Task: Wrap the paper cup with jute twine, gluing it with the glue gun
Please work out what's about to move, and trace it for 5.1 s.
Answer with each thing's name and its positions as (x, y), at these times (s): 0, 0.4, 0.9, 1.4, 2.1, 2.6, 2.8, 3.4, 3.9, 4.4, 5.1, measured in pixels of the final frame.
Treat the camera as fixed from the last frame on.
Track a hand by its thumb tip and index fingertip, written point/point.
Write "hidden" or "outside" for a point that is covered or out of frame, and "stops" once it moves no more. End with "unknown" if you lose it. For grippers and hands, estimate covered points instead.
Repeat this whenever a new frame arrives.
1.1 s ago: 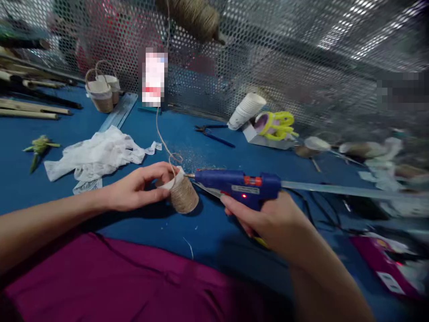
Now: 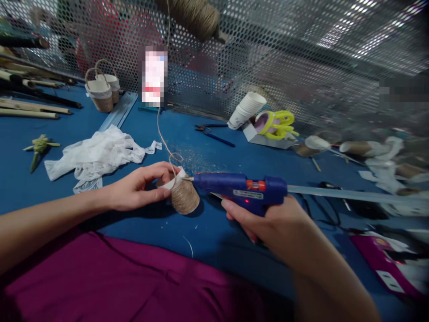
twine-wrapped paper cup: (183, 192) (182, 195) (182, 193) (182, 192) (182, 193) (184, 196) (183, 197) (183, 195) (183, 194) (183, 199) (188, 204)
blue hot glue gun: (240, 195) (239, 199) (243, 188) (238, 182) (233, 152) (225, 155) (220, 157) stops
jute twine strand: (163, 141) (163, 141) (163, 141) (163, 141) (163, 141) (163, 141) (157, 138) (186, 122) (204, 106) (203, 113) (191, 119)
left hand: (171, 190)/(167, 195) (170, 191)/(165, 194) (171, 190)/(167, 195) (172, 191)/(167, 196) (172, 192)/(165, 195) (173, 194)/(165, 199) (173, 194)/(165, 198) (172, 193)/(167, 198) (172, 191)/(167, 195) (173, 193)/(171, 198) (174, 198)/(172, 203)

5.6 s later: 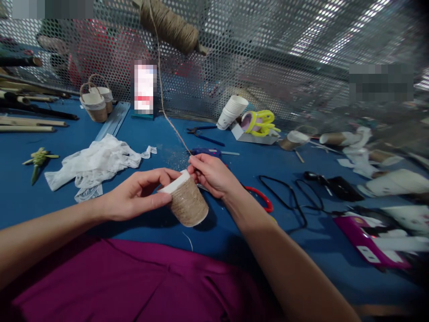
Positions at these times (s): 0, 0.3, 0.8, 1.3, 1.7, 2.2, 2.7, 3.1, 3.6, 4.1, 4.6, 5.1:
twine-wrapped paper cup: (187, 199) (187, 200) (183, 184) (184, 183) (180, 188) (176, 194) (178, 197) (179, 198) (181, 202) (180, 204) (176, 205) (176, 198)
jute twine strand: (174, 130) (172, 130) (178, 124) (170, 131) (164, 134) (164, 134) (174, 133) (186, 123) (180, 132) (162, 139) stops
left hand: (172, 196)/(170, 200) (172, 196)/(169, 200) (169, 184)/(164, 187) (172, 196)/(173, 188) (173, 189)/(168, 189) (172, 194)/(166, 194) (172, 198)/(169, 198) (174, 199)/(169, 200) (175, 203)/(172, 203) (179, 193)/(167, 203) (174, 186)/(169, 201) (169, 182)/(162, 198)
right hand: (188, 158)/(191, 163) (182, 161)/(186, 167) (191, 156)/(186, 166) (186, 193)/(187, 170) (179, 201)/(181, 175) (177, 185)/(179, 170) (178, 163)/(182, 166) (196, 155)/(196, 156) (185, 165)/(184, 157) (173, 184)/(172, 186) (188, 169)/(187, 172) (214, 165)/(219, 164)

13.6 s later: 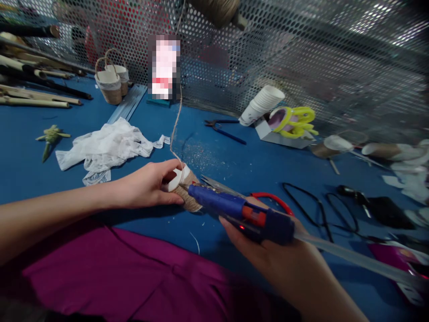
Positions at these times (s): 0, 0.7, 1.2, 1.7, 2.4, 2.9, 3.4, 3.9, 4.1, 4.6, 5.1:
twine-wrapped paper cup: (186, 191) (189, 189) (189, 189) (189, 189) (190, 189) (190, 189) (190, 189) (190, 190) (193, 191) (196, 194) (196, 197)
blue hot glue gun: hidden hidden (257, 172) (231, 149) (231, 154) stops
jute twine strand: (176, 125) (179, 125) (178, 125) (178, 120) (163, 122) (183, 122) (183, 123) (181, 123) (184, 121) (185, 115) (188, 115)
left hand: (184, 200)/(186, 183) (184, 200)/(186, 180) (184, 200)/(185, 180) (184, 200)/(185, 183) (185, 201)/(187, 182) (185, 201)/(187, 182) (183, 201)/(187, 184) (184, 200)/(187, 184) (185, 200)/(192, 182) (181, 203)/(190, 188) (177, 203)/(178, 193)

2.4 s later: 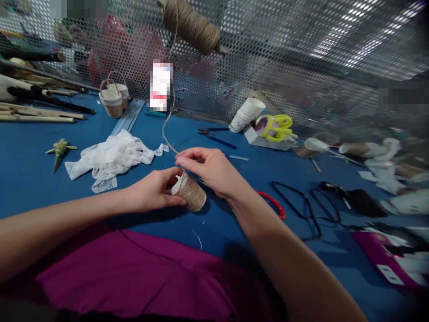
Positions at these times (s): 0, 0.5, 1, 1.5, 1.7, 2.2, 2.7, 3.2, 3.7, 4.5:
twine-wrapped paper cup: (190, 191) (190, 191) (191, 191) (190, 191) (193, 192) (197, 194) (196, 196) (187, 203) (185, 202) (191, 190)
jute twine strand: (164, 133) (181, 133) (181, 133) (179, 134) (182, 132) (183, 127) (185, 127) (180, 136) (180, 137) (177, 137)
left hand: (187, 201)/(187, 185) (187, 202)/(187, 185) (185, 202)/(187, 186) (186, 201)/(187, 187) (187, 200)/(192, 184) (185, 201)/(191, 189) (180, 203)/(181, 194) (189, 197)/(183, 195) (187, 192)/(179, 192) (185, 185)/(179, 187)
right hand: (176, 160)/(176, 165) (191, 162)/(195, 168) (188, 165)/(194, 172) (186, 166)/(192, 172) (188, 164)/(193, 170) (199, 163)/(204, 167) (198, 170)/(205, 171) (186, 182)/(193, 184) (184, 182)/(189, 184) (226, 168)/(231, 159)

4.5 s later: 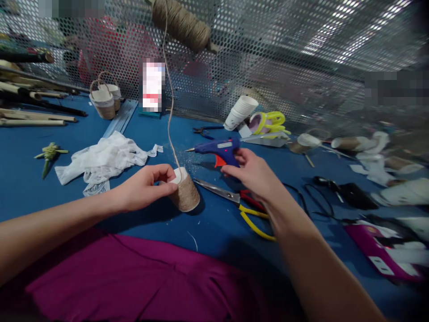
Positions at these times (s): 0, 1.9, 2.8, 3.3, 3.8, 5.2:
blue hot glue gun: (221, 148) (241, 193) (243, 186) (245, 187) hidden (244, 183)
right hand: (220, 166)/(224, 158) (227, 202)/(228, 212) (228, 197)/(246, 218) (228, 197)/(244, 216) unknown

